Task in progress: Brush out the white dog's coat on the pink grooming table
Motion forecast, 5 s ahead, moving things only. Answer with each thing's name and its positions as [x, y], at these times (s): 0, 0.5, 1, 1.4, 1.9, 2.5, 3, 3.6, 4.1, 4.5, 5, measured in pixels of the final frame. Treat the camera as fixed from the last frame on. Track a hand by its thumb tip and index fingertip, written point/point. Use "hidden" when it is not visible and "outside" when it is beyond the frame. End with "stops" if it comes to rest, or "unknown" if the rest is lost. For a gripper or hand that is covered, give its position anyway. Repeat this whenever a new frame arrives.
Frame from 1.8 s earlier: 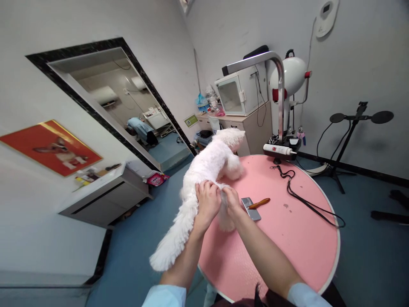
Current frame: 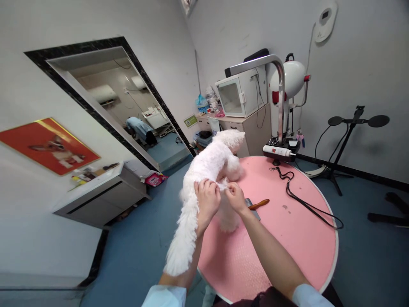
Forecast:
left hand: [217, 188]/[220, 190] [219, 190]/[221, 192] [222, 191]/[224, 189] [213, 199]/[216, 200] [205, 192]/[206, 194] [220, 192]/[219, 191] [215, 189]/[217, 190] [213, 190]/[216, 191] [213, 190]/[215, 192] [212, 191]/[214, 193] [210, 191]/[212, 193]
right hand: [226, 190]/[225, 192] [225, 190]/[224, 192] [255, 188]/[254, 185] [226, 194]/[225, 194] [222, 192]/[221, 190] [223, 189]/[220, 191] [220, 192]/[218, 196] [222, 192]/[222, 195] [220, 192]/[220, 191] stops

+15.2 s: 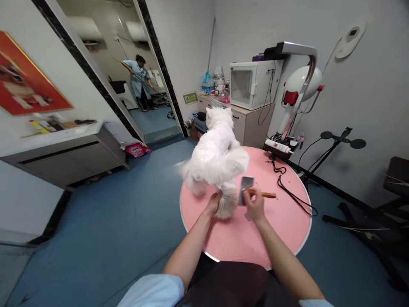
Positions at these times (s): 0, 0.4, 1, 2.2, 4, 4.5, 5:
slicker brush with wooden handle: [252, 193] [237, 179] [245, 161] [233, 186] [245, 194] [247, 193] hidden
right hand: [243, 190]/[243, 189] [237, 186]/[237, 186] [232, 173]/[231, 173] [229, 177]/[230, 177] [242, 195]/[244, 195] [244, 192]/[245, 192] unknown

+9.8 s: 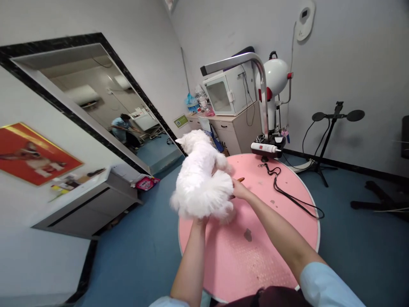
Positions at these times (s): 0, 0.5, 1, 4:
slicker brush with wooden handle: hidden [251, 183] [251, 197] [203, 211]

